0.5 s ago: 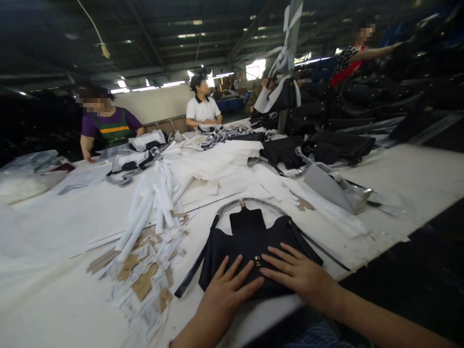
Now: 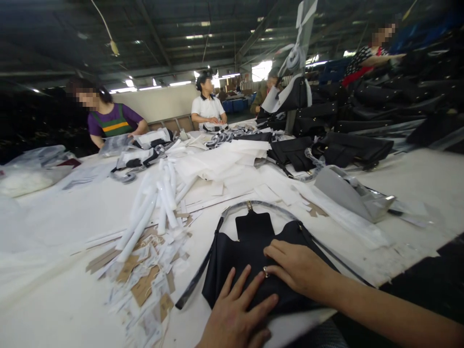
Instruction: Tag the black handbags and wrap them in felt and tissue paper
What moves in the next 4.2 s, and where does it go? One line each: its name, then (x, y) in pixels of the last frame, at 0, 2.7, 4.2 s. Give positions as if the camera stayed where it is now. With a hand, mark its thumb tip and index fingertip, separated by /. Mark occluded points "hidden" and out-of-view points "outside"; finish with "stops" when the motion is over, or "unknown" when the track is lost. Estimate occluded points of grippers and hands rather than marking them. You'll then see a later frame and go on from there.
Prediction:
translucent tissue paper sheet: hidden (271, 200) (268, 260)
left hand: (269, 333)/(279, 299) (262, 297)/(276, 292) (268, 293)/(271, 266)
right hand: (272, 267)/(270, 264) (271, 221)/(259, 211) (268, 325)/(249, 286)

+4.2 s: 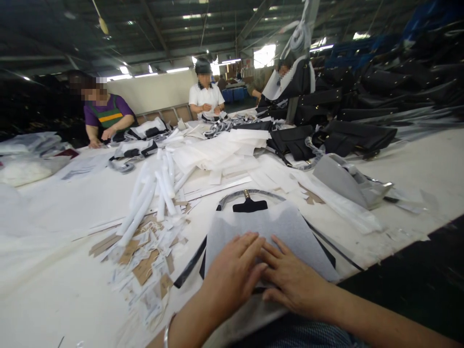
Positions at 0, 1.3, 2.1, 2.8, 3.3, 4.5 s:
black handbag with gold clasp: (262, 251) (253, 225) (253, 223) (255, 227) (258, 236) (258, 237)
translucent tissue paper sheet: (262, 242) (254, 225) (254, 224) (255, 226) (258, 233) (258, 236)
left hand: (261, 271)/(264, 247) (244, 229)/(242, 220) (244, 221)/(244, 219) (257, 237)/(255, 229) (257, 246)/(256, 236) (255, 245)/(259, 240)
right hand: (260, 299)/(244, 266) (270, 226)/(263, 219) (268, 212)/(262, 212) (262, 232)/(258, 230) (262, 239)/(257, 235) (264, 236)/(261, 239)

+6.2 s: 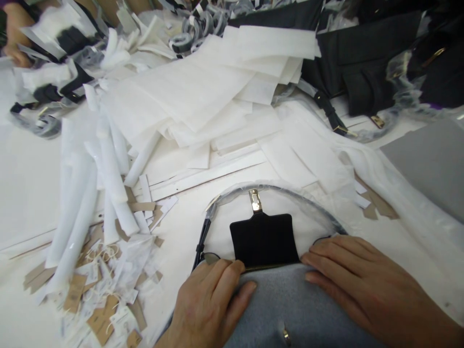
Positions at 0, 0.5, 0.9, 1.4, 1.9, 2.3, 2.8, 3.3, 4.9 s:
black handbag with gold clasp: (279, 309) (277, 310) (277, 309) (280, 319) (279, 339) outside outside outside (283, 331)
translucent tissue paper sheet: (279, 309) (277, 310) (277, 310) (279, 317) (279, 332) (292, 340) outside outside outside
left hand: (248, 283)/(245, 269) (243, 276)/(242, 257) (250, 281)/(257, 268) outside/(279, 307) outside/(287, 331) outside/(289, 344) outside outside outside
right hand: (312, 271)/(303, 266) (304, 261)/(294, 254) (305, 271)/(283, 268) (300, 333)/(276, 288) outside/(276, 303) (253, 235)/(245, 210) outside/(275, 347) (304, 346)/(273, 341) (308, 164)/(310, 150)

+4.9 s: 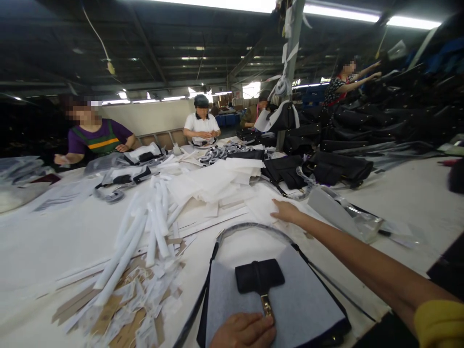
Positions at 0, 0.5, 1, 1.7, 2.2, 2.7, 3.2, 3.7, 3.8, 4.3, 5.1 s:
black handbag with gold clasp: (265, 295) (266, 303) (267, 305) (266, 305) (263, 308) (266, 307) (268, 301) (270, 296) (273, 301) (273, 313) (271, 312)
translucent tissue paper sheet: (279, 300) (279, 300) (279, 300) (279, 300) (279, 300) (279, 300) (279, 300) (279, 300) (279, 300) (265, 309) (264, 305)
white rectangular felt pad: (264, 208) (264, 208) (266, 201) (259, 323) (261, 330) (266, 330) (269, 322) (271, 317) (269, 319) (280, 318) (277, 317)
white foam tube: hidden hidden hidden hidden hidden hidden (152, 224) (196, 225) (215, 230) outside hidden
left hand: (268, 347)/(275, 332) outside/(279, 333) outside/(279, 335) outside/(274, 337) outside outside/(278, 318) unknown
right hand: (270, 210)/(271, 204) (278, 199)/(278, 194) (269, 204)/(271, 199) (278, 341)/(257, 300) (281, 340)/(259, 310) (271, 286)/(269, 288) (151, 230)/(158, 223) (228, 233)/(223, 234) (265, 249)/(255, 240) outside/(353, 344) outside

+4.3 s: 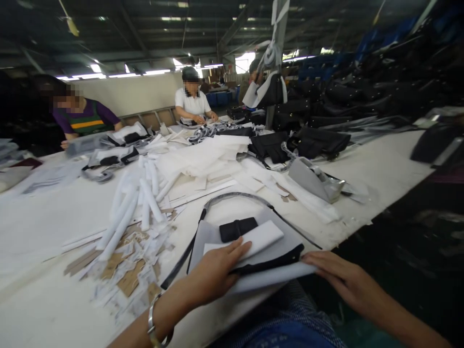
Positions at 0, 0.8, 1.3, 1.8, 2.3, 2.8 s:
translucent tissue paper sheet: (239, 246) (239, 246) (236, 244) (238, 246) (237, 246) (230, 240)
white rectangular felt pad: (244, 244) (243, 248) (240, 251) (244, 254) (241, 253) (231, 250)
left hand: (230, 273)/(250, 243) (240, 281)/(253, 250) (246, 270)/(257, 250) (255, 266)/(273, 250) (253, 266)/(271, 252) (248, 264)/(260, 245)
right hand: (317, 271)/(302, 263) (309, 269)/(301, 266) (283, 259)/(265, 249) (303, 266)/(296, 253) (293, 260)/(285, 249) (285, 243)/(280, 237)

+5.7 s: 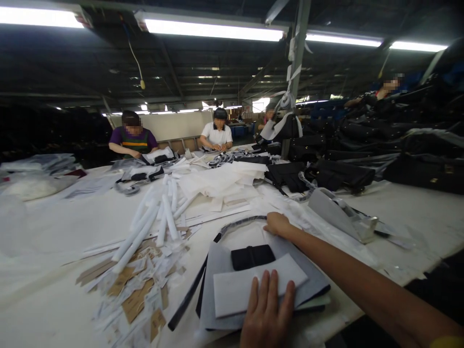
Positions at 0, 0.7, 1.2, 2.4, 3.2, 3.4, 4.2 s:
small clear plastic piece: hidden (280, 235) (277, 240) (259, 223) (263, 228) (267, 231) (287, 264)
left hand: (286, 303)/(294, 283) (286, 302)/(292, 282) (287, 300)/(290, 283) (281, 293)/(290, 277) (285, 296)/(292, 280) (285, 298)/(291, 280) (284, 304)/(291, 281)

